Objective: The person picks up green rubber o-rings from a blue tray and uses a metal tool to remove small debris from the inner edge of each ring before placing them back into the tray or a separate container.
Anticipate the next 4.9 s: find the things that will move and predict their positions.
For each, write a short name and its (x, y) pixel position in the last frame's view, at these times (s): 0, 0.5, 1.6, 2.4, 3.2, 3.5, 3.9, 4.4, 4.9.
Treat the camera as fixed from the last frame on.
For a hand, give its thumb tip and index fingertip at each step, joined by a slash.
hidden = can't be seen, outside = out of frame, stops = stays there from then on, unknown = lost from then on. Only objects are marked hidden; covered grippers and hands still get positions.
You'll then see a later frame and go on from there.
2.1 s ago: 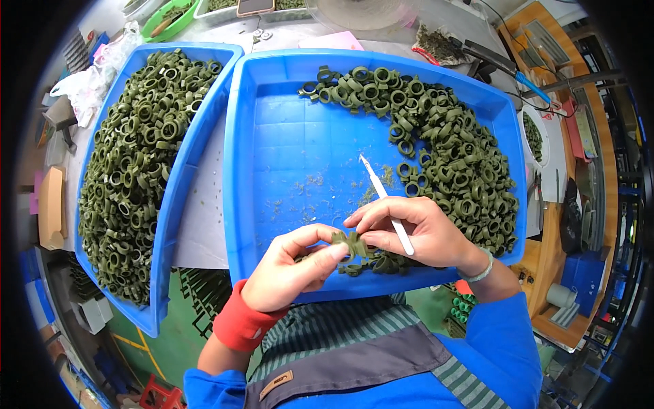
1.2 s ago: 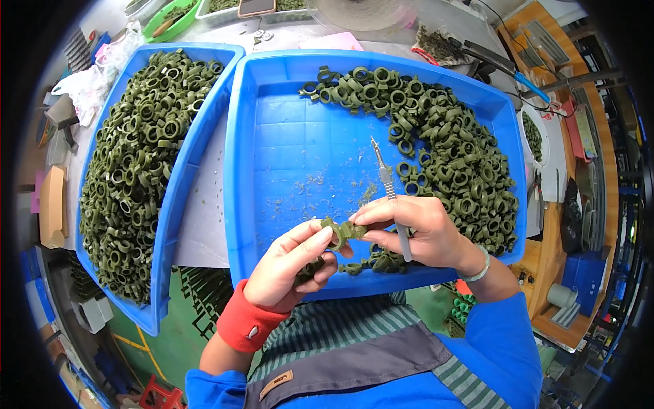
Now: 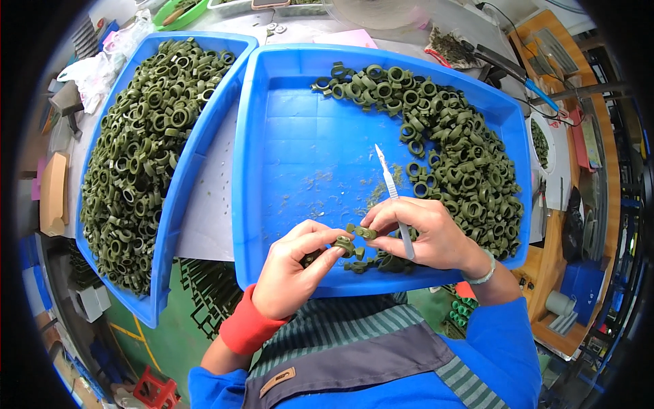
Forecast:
metal scalpel: (395, 199) (387, 209) (404, 202) (437, 200) (432, 234) (419, 264) (416, 207) (405, 211) (404, 214)
green rubber ring: (364, 233) (368, 240) (357, 231) (347, 237) (348, 235) (352, 216) (360, 211) (367, 214) (366, 217)
handful of green rubber rings: (311, 258) (308, 264) (311, 251) (325, 262) (330, 255) (318, 241) stops
left hand: (339, 253)/(346, 239) (332, 253)/(354, 235) (335, 234)/(348, 226) (329, 213)/(359, 220) (331, 216)/(358, 221) (333, 210)/(349, 199) (343, 214)/(347, 192) (356, 229)/(359, 206) (353, 228)/(356, 204)
right hand: (376, 243)/(375, 228) (375, 255)/(378, 238) (377, 240)/(383, 227) (439, 200)/(410, 197) (406, 247)/(398, 238) (386, 271)/(384, 247) (391, 219)/(390, 196) (382, 224)/(387, 212) (381, 229)/(386, 217)

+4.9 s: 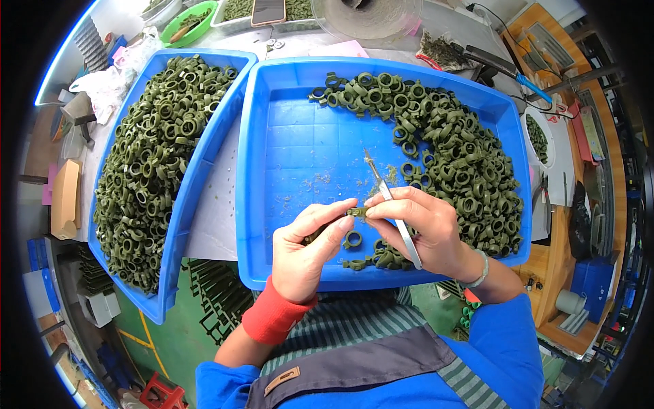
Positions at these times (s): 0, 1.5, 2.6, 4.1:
metal scalpel: (393, 208) (392, 211) (395, 206) (364, 219)
green rubber ring: (358, 213) (355, 219) (357, 219) (336, 243)
left hand: (346, 224)/(349, 201) (343, 229)/(353, 210) (345, 232)/(353, 218) (323, 250)/(328, 234)
right hand: (373, 223)/(375, 211) (371, 229)/(372, 216) (374, 227)/(373, 212) (349, 236)/(342, 234)

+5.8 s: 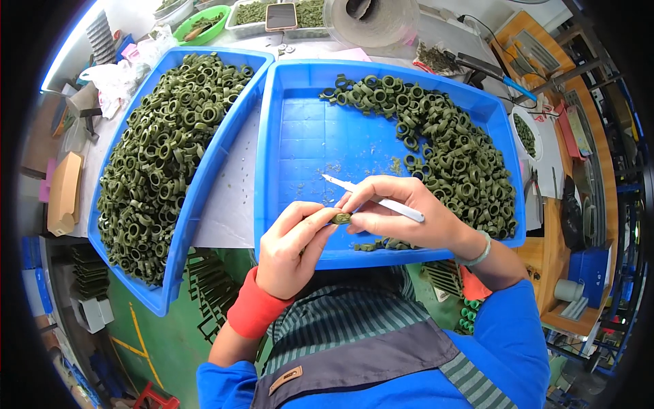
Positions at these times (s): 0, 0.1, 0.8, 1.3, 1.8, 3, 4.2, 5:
metal scalpel: (374, 198) (374, 196) (373, 201) (374, 204) (373, 211) (383, 177) (418, 164) (400, 194)
green rubber ring: (341, 218) (342, 218) (342, 223) (348, 232) (313, 211) (309, 209) (304, 206) (293, 202)
green rubber ring: hidden hidden hidden hidden (361, 223) (348, 200) (342, 203) (332, 191)
handful of green rubber rings: hidden hidden (301, 249) (302, 249) (294, 239) (303, 222) (298, 219) (290, 217)
right hand: (359, 217)/(348, 210) (361, 219)/(349, 211) (360, 222)/(347, 220) (360, 223)/(347, 223) (367, 223)/(367, 215) (364, 202)/(360, 183) (405, 157)/(379, 150) (383, 190)/(379, 191)

